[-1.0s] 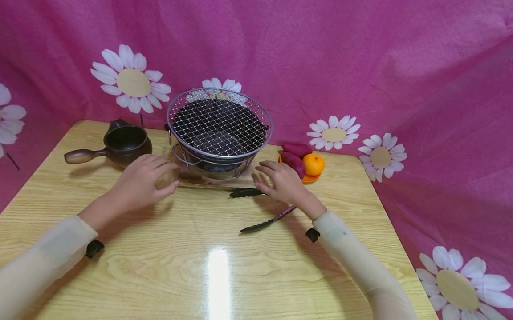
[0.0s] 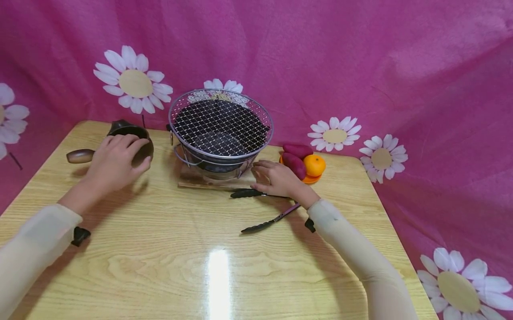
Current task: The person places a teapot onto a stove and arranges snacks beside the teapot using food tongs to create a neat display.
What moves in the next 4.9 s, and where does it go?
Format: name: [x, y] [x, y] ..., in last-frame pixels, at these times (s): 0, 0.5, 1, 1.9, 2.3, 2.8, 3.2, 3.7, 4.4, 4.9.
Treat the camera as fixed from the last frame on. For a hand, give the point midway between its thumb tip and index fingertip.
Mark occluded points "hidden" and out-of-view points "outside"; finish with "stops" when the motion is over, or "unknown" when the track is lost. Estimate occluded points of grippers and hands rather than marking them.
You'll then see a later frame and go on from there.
left hand: [156, 150] [148, 146] [137, 143] [125, 145] [124, 146] [117, 146] [116, 151] [115, 153] stops

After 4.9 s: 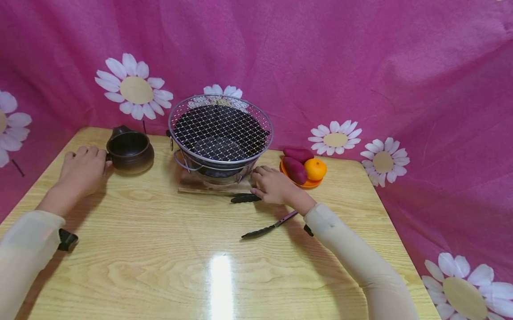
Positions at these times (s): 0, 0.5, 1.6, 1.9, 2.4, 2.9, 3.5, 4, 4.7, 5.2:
dark brown clay teapot with side handle: [130, 152] [130, 152] [130, 153] [131, 152] [132, 151] [134, 151] [130, 143] [125, 132] [127, 123] [130, 115]
left hand: [117, 161] [116, 161] [116, 160] [116, 160] [116, 160] [117, 160] [113, 154] [105, 144] [106, 135] [107, 125]

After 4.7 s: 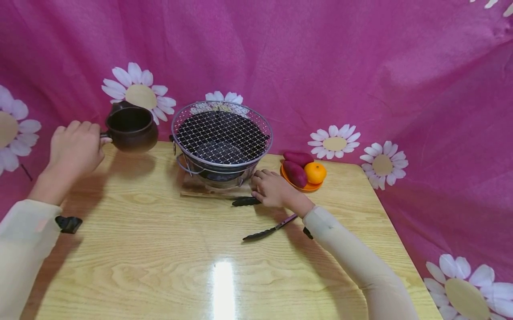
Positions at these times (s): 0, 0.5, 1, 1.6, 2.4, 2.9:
dark brown clay teapot with side handle: [131, 128] [135, 121] [144, 112] [146, 98] [170, 91] [182, 84]
left hand: [112, 139] [113, 130] [122, 123] [122, 109] [146, 101] [159, 95]

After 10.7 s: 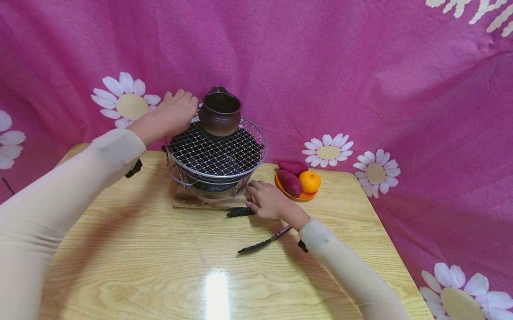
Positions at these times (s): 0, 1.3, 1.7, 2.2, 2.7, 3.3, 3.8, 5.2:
left hand: [197, 113] [198, 114] [198, 115] [200, 115] [204, 114] [204, 111] [199, 109] [180, 157]

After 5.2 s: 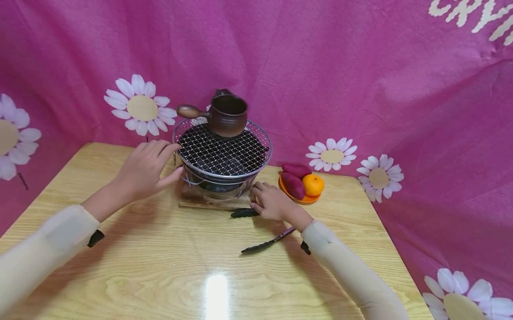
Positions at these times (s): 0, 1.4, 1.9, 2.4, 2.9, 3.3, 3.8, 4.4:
left hand: [188, 157] [195, 190] [199, 190] stops
right hand: [256, 200] [256, 200] [256, 199] [255, 199] [255, 201] [257, 198] [256, 209] [258, 218]

